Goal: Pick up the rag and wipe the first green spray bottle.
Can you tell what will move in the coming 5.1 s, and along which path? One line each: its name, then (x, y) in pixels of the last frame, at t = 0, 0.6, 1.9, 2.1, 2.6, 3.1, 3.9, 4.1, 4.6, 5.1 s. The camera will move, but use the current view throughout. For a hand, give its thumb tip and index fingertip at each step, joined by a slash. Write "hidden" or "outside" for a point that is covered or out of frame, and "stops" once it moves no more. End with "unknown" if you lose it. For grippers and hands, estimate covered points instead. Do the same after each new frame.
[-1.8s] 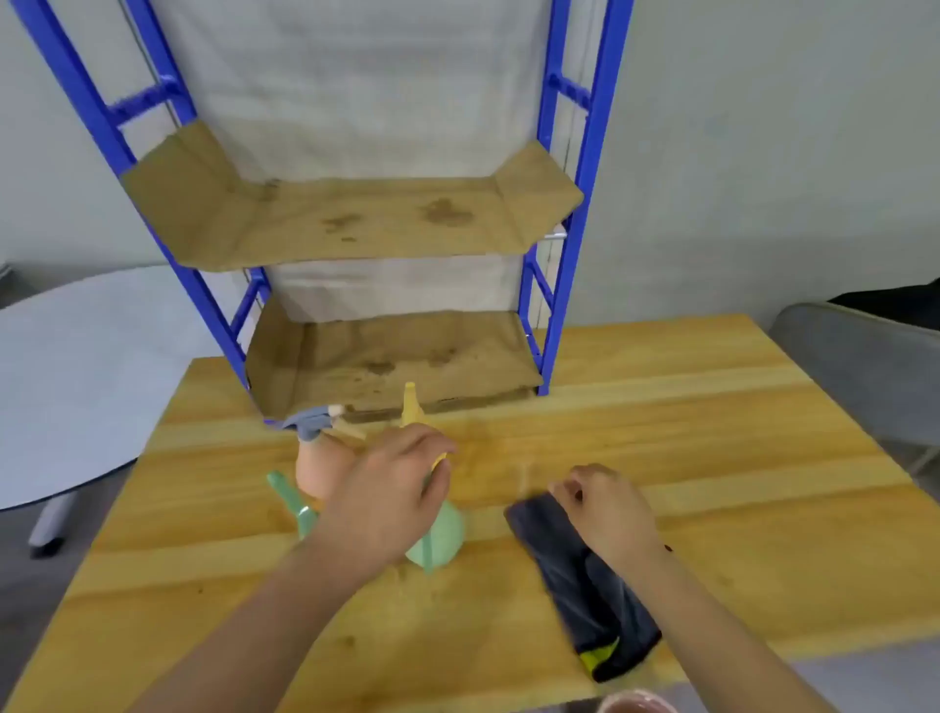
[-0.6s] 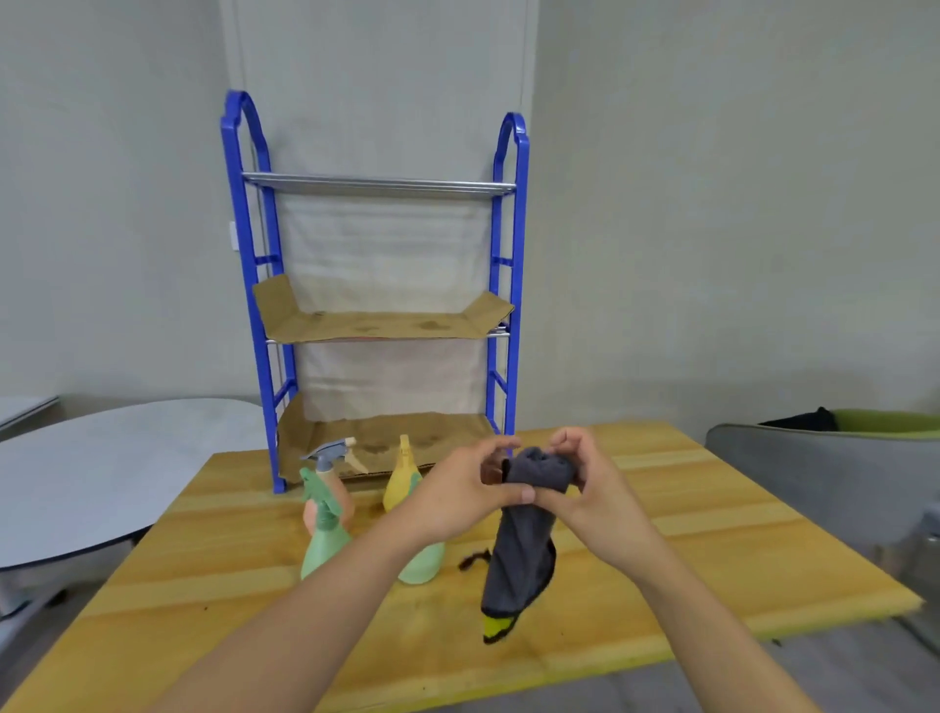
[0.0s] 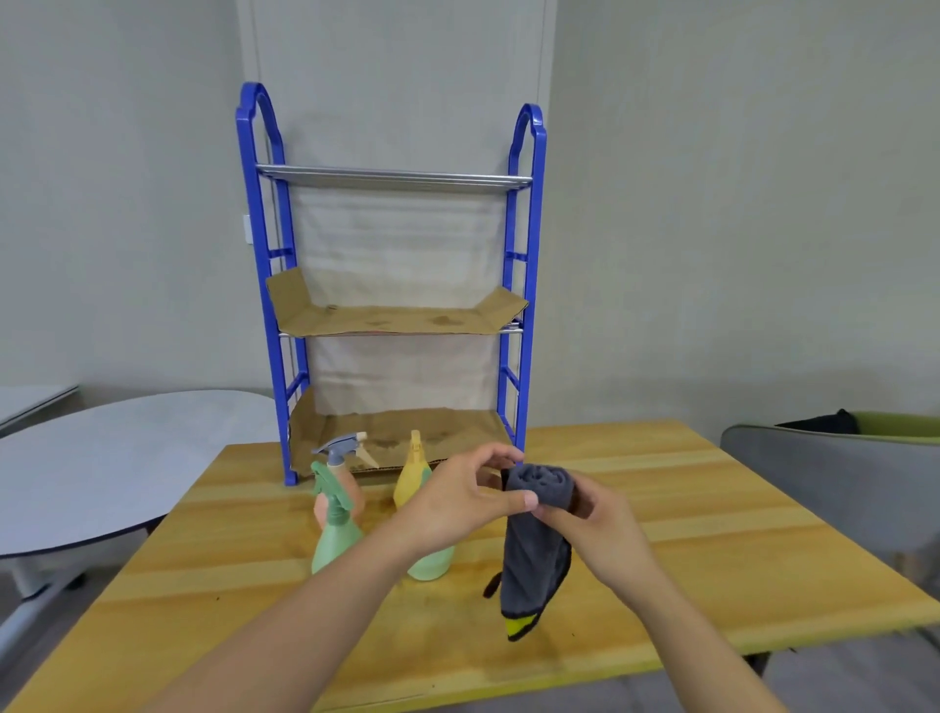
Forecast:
dark grey and yellow rag: (535, 550) (517, 567) (523, 565) (526, 579) (462, 556) (447, 580) (425, 603) (495, 633) (435, 605) (475, 643)
green spray bottle: (430, 553) (430, 553) (430, 553) (425, 533) (433, 578) (439, 585) (449, 568) (447, 574) (435, 567) (438, 572)
left hand: (536, 498)/(527, 460) (514, 494)/(513, 476) (448, 457)/(430, 462) (432, 475)/(419, 477) (434, 503)/(437, 499) (438, 514)/(443, 515) (438, 516)/(445, 522) (440, 516)/(448, 519) (438, 514)/(445, 509) (439, 516)/(447, 510)
right hand: (532, 506)/(531, 478) (529, 517)/(535, 486) (513, 517)/(514, 494) (505, 536)/(501, 508) (477, 589)/(448, 555) (463, 592)/(430, 577) (433, 605)/(416, 595) (434, 654)/(418, 642) (456, 598)/(438, 589) (464, 635)/(450, 638)

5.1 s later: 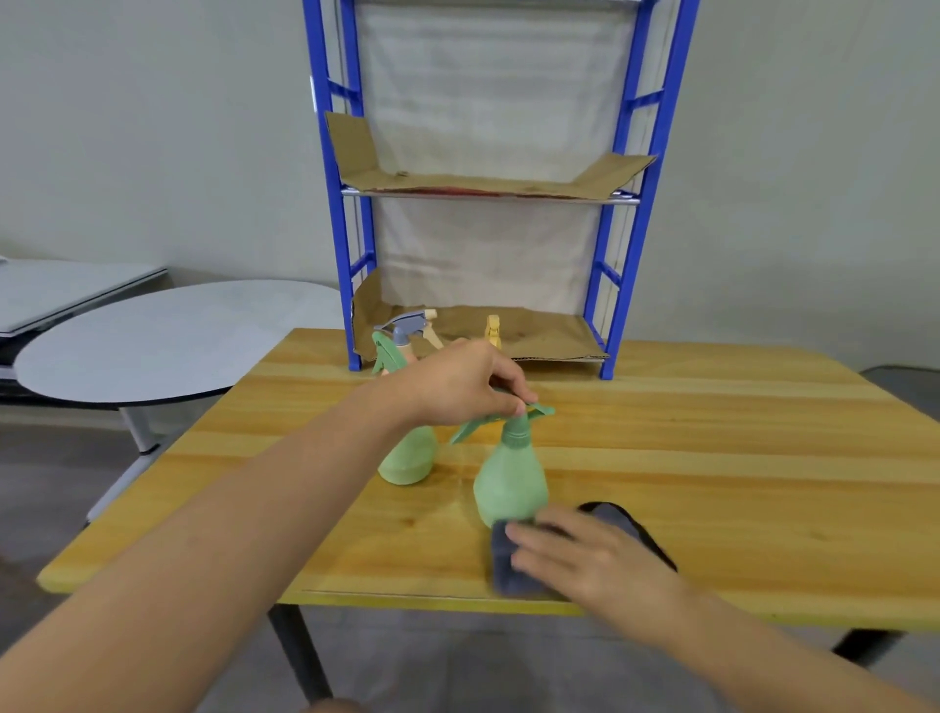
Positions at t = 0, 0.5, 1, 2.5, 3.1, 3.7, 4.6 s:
dark grey and yellow rag: (551, 554) (567, 544) (567, 552) (560, 497) (542, 451) (505, 434) (525, 458)
green spray bottle: (511, 473) (510, 478) (512, 480) (511, 477) (506, 483) (492, 484) (503, 488)
left hand: (522, 404)/(532, 400) (522, 403)/(533, 400) (523, 405)/(534, 401) (524, 403)/(533, 399) (507, 391)/(531, 399) stops
right hand: (544, 544)/(525, 545) (556, 574)/(556, 532) (556, 560)/(583, 556) (563, 506)/(549, 483) (542, 462)/(535, 437) (511, 447)/(503, 436) (528, 480)/(517, 466)

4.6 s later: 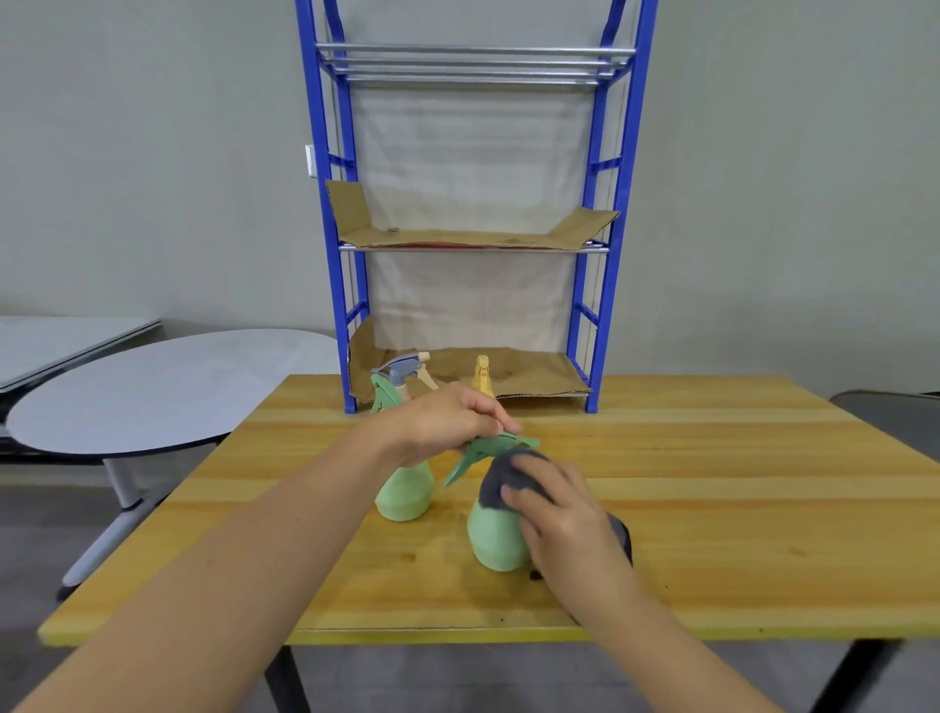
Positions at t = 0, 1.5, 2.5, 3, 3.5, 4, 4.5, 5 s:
dark grey and yellow rag: (517, 485) (638, 521) (489, 516) (542, 534) (487, 486) (530, 571) (524, 514) (533, 525)
green spray bottle: (498, 515) (503, 502) (485, 509) (487, 492) (484, 511) (486, 504) (478, 501) (478, 506)
left hand: (498, 425)/(519, 433) (482, 435)/(501, 416) (505, 436)/(512, 427) (506, 434)/(510, 423) (505, 433)/(510, 421) (500, 432)/(510, 424) (489, 430)/(499, 421) (492, 434)/(497, 423)
right hand: (521, 507)/(510, 493) (594, 464)/(582, 450) (515, 531)/(494, 509) (486, 561)/(471, 555) (518, 516)/(488, 491) (529, 606)/(497, 579) (528, 537)/(515, 500) (538, 540)/(524, 500)

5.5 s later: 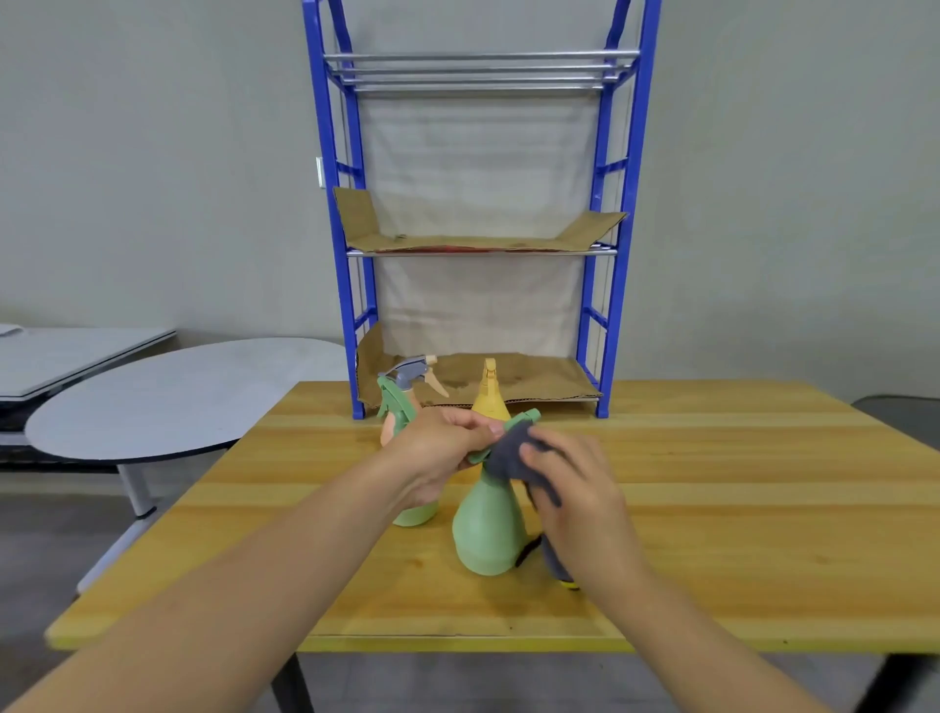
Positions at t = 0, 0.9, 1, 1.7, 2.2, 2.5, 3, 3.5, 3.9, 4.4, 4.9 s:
dark grey and yellow rag: (529, 473) (538, 481) (555, 500) (484, 439) (610, 505) (539, 597) (568, 588) (551, 597) (574, 590) (568, 583) (557, 556)
green spray bottle: (489, 512) (486, 510) (488, 512) (493, 511) (491, 498) (478, 486) (492, 501) (480, 497) (487, 500) (490, 496) (491, 480)
left hand: (499, 431)/(505, 434) (485, 430)/(495, 431) (486, 431)/(495, 430) (507, 520)/(490, 478) (499, 478)/(484, 467) (503, 468)/(497, 466) (500, 492)/(504, 473) (512, 474)/(499, 469) (492, 474)/(496, 462) (522, 481)/(496, 461) (529, 485)/(509, 468)
right hand: (536, 483)/(527, 453) (554, 488)/(538, 465) (567, 507)/(547, 484) (517, 454)/(487, 441) (592, 461)/(574, 422) (533, 580)/(523, 531) (567, 569)/(560, 528) (550, 584)/(539, 550) (565, 568)/(558, 527) (559, 575)/(550, 536) (561, 568)/(552, 532)

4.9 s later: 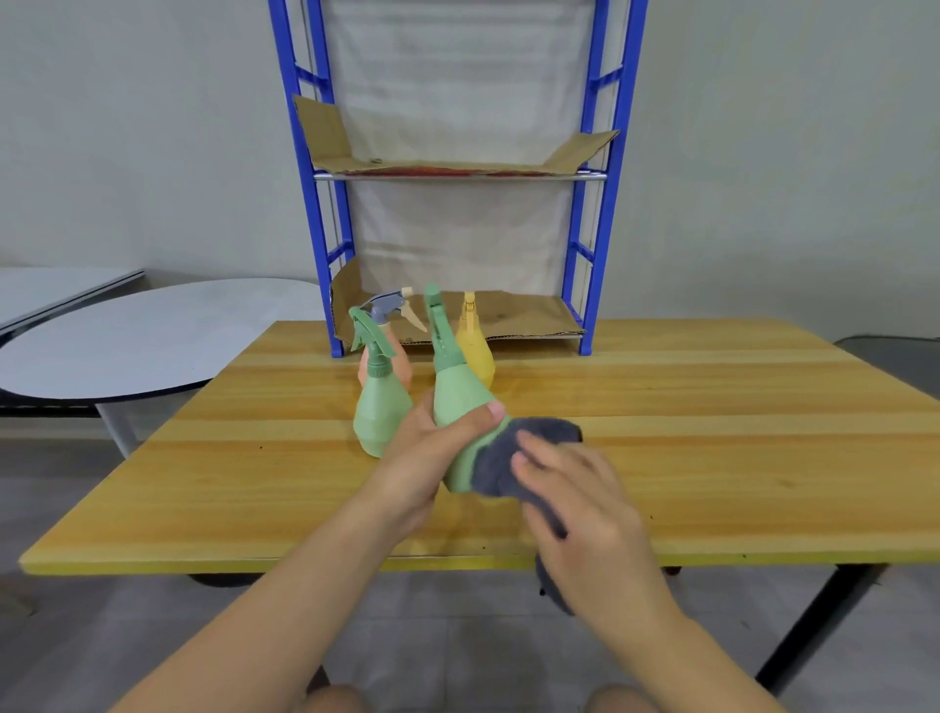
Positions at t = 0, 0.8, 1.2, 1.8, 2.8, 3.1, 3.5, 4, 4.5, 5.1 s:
dark grey and yellow rag: (529, 478) (502, 480) (543, 486) (526, 517) (504, 473) (516, 511) (511, 486) (448, 484) (439, 469) (313, 427)
green spray bottle: (464, 407) (461, 398) (461, 408) (450, 406) (454, 411) (440, 414) (446, 428) (415, 423) (336, 396) (252, 362)
left hand: (502, 410)/(485, 396) (499, 404)/(483, 402) (480, 412)/(481, 402) (478, 404)/(465, 381) (466, 411)/(465, 399) (472, 399)/(469, 404) (436, 376)/(455, 390) (393, 378)/(434, 403) (329, 368)/(320, 371) (268, 363)/(240, 333)
right hand: (532, 489)/(523, 455) (513, 507)/(500, 471) (536, 489)/(529, 453) (510, 475)/(524, 423) (509, 492)/(493, 451) (510, 481)/(500, 443) (515, 459)/(516, 415) (454, 508)/(436, 475) (422, 453)/(402, 422) (315, 432)/(299, 411)

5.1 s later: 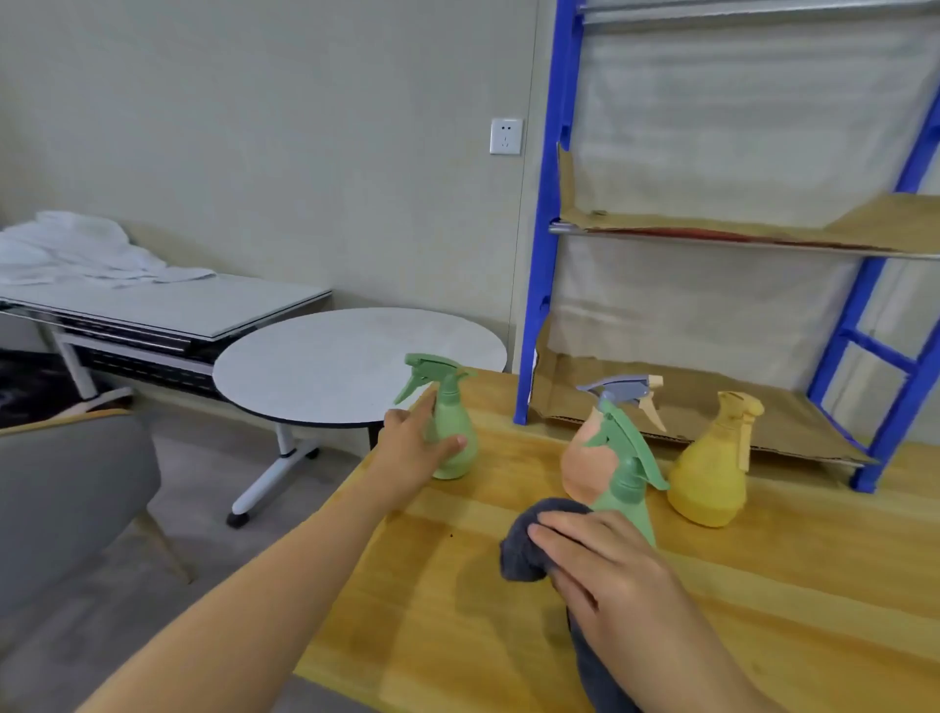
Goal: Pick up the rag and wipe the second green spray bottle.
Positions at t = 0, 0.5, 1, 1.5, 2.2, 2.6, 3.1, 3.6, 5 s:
dark grey and yellow rag: (546, 559) (529, 538) (697, 642) outside outside (803, 697) (799, 691) (734, 591) (808, 658)
green spray bottle: (449, 426) (453, 401) stops
green spray bottle: (626, 507) (626, 507) (609, 529) (706, 569) (751, 592) (741, 595) (750, 589) (753, 596) (753, 625)
left hand: (471, 435)/(441, 390) (451, 408)/(426, 397) (585, 422)/(640, 400) (722, 469)/(739, 453) (777, 516)/(788, 496) (772, 509)/(775, 489) (784, 514)/(784, 503) (789, 506)/(795, 504) (780, 513)/(814, 515)
right hand: (546, 565)/(532, 532) (528, 538)/(516, 506) (683, 595)/(673, 542) (878, 677)/(882, 615) outside/(767, 685) outside/(786, 644) outside/(747, 667) (775, 647)/(745, 599) (850, 695)/(801, 641)

